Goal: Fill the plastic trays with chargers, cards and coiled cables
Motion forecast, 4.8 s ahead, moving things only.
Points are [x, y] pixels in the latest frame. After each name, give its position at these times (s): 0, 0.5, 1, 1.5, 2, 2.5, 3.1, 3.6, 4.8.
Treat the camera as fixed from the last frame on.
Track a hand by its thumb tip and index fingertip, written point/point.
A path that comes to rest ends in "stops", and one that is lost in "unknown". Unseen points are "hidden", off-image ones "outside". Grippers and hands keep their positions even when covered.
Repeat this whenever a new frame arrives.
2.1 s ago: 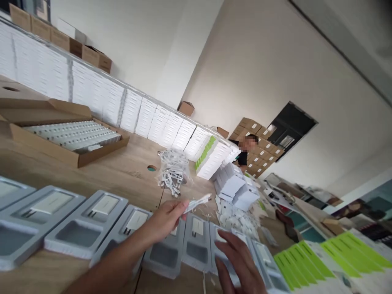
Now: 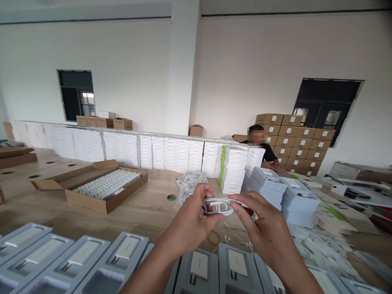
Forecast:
coiled white cable: [217, 207] [217, 203] [218, 202] [220, 202] [217, 203] [215, 201] [210, 233] outside hidden
left hand: [223, 214]/[217, 198] [209, 204]/[215, 206] [213, 202]/[217, 213] [215, 200]/[218, 214] [214, 202]/[216, 214] [210, 200]/[214, 194] [197, 200]/[195, 183] [188, 201]/[191, 186] [182, 244]/[184, 241]
right hand: [236, 206]/[229, 197] [229, 210]/[229, 213] [224, 212]/[229, 224] [229, 201]/[226, 203] [223, 202]/[229, 190] [227, 202]/[226, 199] [218, 234]/[220, 229] outside [246, 220]/[247, 221]

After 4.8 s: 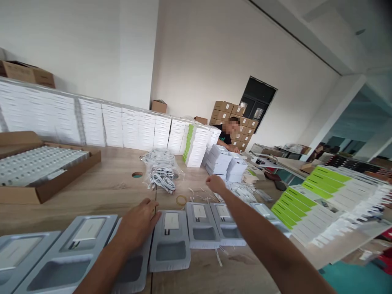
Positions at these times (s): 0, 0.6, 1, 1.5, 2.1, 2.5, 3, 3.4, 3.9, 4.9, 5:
white printed card: hidden hidden hidden hidden [180, 187] [170, 213] [170, 216] [168, 219] [171, 257] [174, 255] [174, 255]
left hand: [158, 211]/[158, 208] [159, 212]/[160, 210] [160, 213]/[162, 211] [161, 212]/[162, 211] [161, 201]/[163, 213] [165, 207]/[173, 212] [174, 213]/[170, 215] [170, 209]/[163, 223] [168, 228]/[168, 224] [171, 234]/[167, 226] [173, 232]/[169, 223]
right hand: [206, 183]/[206, 184] [225, 185]/[231, 185] [229, 181]/[232, 183] unknown

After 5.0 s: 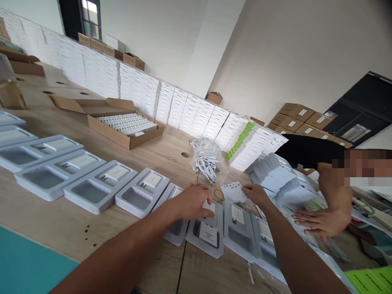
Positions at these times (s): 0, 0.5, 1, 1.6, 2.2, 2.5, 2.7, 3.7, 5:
white printed card: [234, 192] [238, 191] [220, 194] [219, 204] [233, 214] [239, 237] stops
white printed card: hidden hidden hidden hidden hidden hidden hidden [233, 190] [231, 203]
left hand: [216, 216]/[212, 205] [217, 198]/[212, 197] [219, 196]/[219, 201] [222, 202]/[217, 199] [225, 216]/[225, 206] [209, 240]/[224, 204] [205, 240]/[218, 203] [218, 222]/[222, 209] [226, 203]/[221, 208]
right hand: [243, 187]/[241, 188] [244, 186]/[243, 187] [222, 195]/[220, 187] [230, 199]/[222, 195] [236, 211]/[234, 213] [243, 231]/[245, 234] [239, 235]/[240, 237] [242, 190]/[240, 191] [227, 201]/[222, 201]

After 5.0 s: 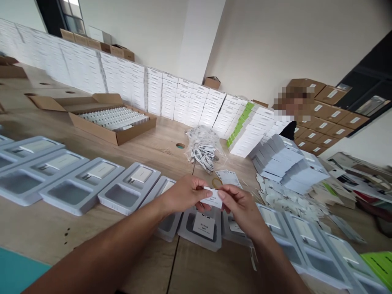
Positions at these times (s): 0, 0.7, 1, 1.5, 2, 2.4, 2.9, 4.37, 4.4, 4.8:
white printed card: [212, 198] [216, 202] [215, 204] [286, 231] [283, 247] [280, 244] [277, 240] stops
white printed card: hidden hidden hidden hidden hidden hidden [241, 178] [212, 204] [211, 203] [229, 192]
left hand: [218, 195]/[213, 201] [219, 200]/[214, 207] [220, 196]/[213, 207] [219, 194]/[222, 190] [216, 192]/[217, 196] [210, 188]/[210, 196] [208, 186]/[208, 194] [218, 198]/[212, 201] [217, 197]/[212, 201] [219, 189]/[218, 186]
right hand: [221, 192]/[215, 193] [222, 195]/[221, 200] [222, 197]/[222, 202] [294, 226]/[295, 232] [285, 237]/[291, 241] [233, 178]/[242, 183] [243, 178]/[246, 180] [218, 196]/[216, 202] [219, 196]/[217, 202] [241, 188]/[237, 190]

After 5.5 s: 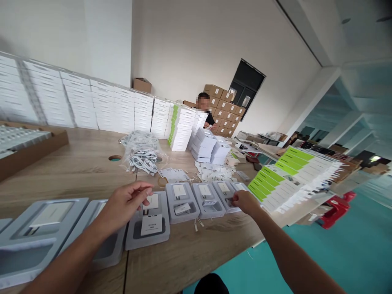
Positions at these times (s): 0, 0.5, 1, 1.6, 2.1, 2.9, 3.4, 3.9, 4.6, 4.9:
white printed card: hidden hidden [179, 171] [148, 187] [155, 193] [151, 197] [188, 178] [252, 201] hidden hidden
left hand: [153, 190]/[154, 189] [148, 188]/[151, 190] [143, 188]/[147, 193] [146, 191]/[148, 193] [145, 188]/[149, 194] [152, 190]/[150, 199] [152, 187]/[154, 185] [151, 188]/[153, 188] [142, 186]/[147, 186] [138, 187]/[144, 189]
right hand: [236, 203]/[235, 202] [190, 171]/[195, 173] [179, 172]/[184, 169] [151, 186]/[149, 185] [161, 186]/[157, 189] [156, 187]/[158, 196] [194, 173]/[192, 175] [254, 202]/[254, 200] [183, 172]/[187, 171] [179, 172]/[183, 172]

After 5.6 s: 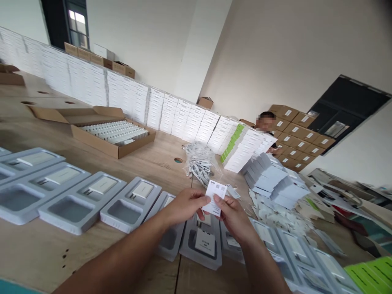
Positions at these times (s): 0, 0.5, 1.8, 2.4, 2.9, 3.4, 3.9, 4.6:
white printed card: [214, 198] [214, 210] [182, 227] [159, 243] [160, 237] stops
white printed card: hidden hidden hidden hidden [222, 194] [220, 192] [215, 196] [198, 190]
left hand: [212, 197]/[210, 207] [215, 203]/[214, 213] [188, 166]/[188, 171] [188, 170]/[187, 176] [187, 169]/[186, 175] [189, 172]/[189, 179] [202, 187]/[201, 186] [196, 180]/[198, 185]
right hand: [217, 197]/[211, 203] [220, 212]/[210, 205] [191, 225]/[189, 223] [172, 247]/[167, 254] [220, 189]/[223, 189] [221, 190]/[226, 193] [226, 189]/[222, 192] [207, 186]/[201, 181]

